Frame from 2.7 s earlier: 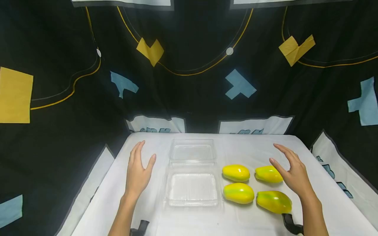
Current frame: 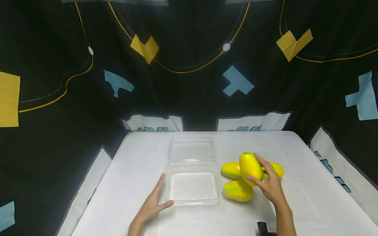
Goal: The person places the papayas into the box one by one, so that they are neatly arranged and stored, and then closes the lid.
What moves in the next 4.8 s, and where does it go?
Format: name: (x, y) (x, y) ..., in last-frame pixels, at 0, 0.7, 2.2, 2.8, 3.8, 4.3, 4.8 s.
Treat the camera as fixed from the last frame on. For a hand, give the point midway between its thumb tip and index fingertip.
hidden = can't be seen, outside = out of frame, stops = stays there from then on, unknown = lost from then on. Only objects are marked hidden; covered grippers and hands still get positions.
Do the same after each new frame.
yellow-green papaya: (250, 168) (196, 162) (178, 172) stops
right hand: (245, 164) (190, 159) (172, 171) (187, 163) (225, 185) (225, 190) (230, 190)

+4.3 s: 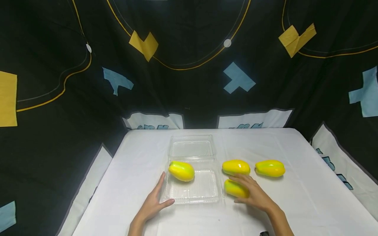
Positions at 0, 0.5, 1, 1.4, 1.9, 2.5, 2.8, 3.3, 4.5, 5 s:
yellow-green papaya: (237, 189) (238, 188) (241, 188) (239, 185) (223, 172) (188, 177) (182, 182) (179, 186) stops
right hand: (226, 188) (231, 188) (234, 187) (233, 180) (218, 168) (184, 177) (176, 182) (173, 186) (173, 186) (178, 180)

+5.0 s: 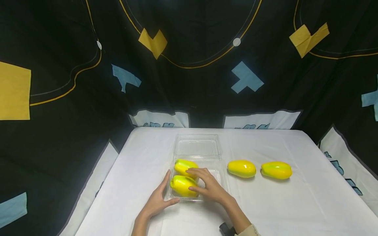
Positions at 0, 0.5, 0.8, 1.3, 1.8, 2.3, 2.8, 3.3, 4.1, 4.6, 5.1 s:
yellow-green papaya: (276, 170) (276, 170) (276, 170) (276, 170) (276, 168) (276, 172) (267, 169) (240, 157) (207, 163) (207, 166) (208, 168)
right hand: (183, 179) (230, 158) (256, 155) (264, 162) (269, 166) (269, 166) (258, 163) (233, 155) (201, 162) (201, 165) unknown

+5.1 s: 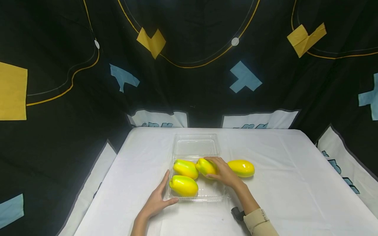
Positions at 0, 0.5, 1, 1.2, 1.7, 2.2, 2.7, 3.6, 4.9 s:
yellow-green papaya: (242, 168) (242, 168) (242, 168) (242, 168) (239, 167) (240, 166) (242, 168) (218, 172) (208, 185)

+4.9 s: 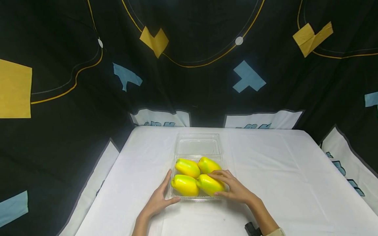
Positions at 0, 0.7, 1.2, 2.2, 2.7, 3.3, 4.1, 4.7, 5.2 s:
right hand: (206, 183) (207, 184) (208, 181) (216, 138) (216, 143) (219, 125) (225, 132) (225, 160) (224, 180)

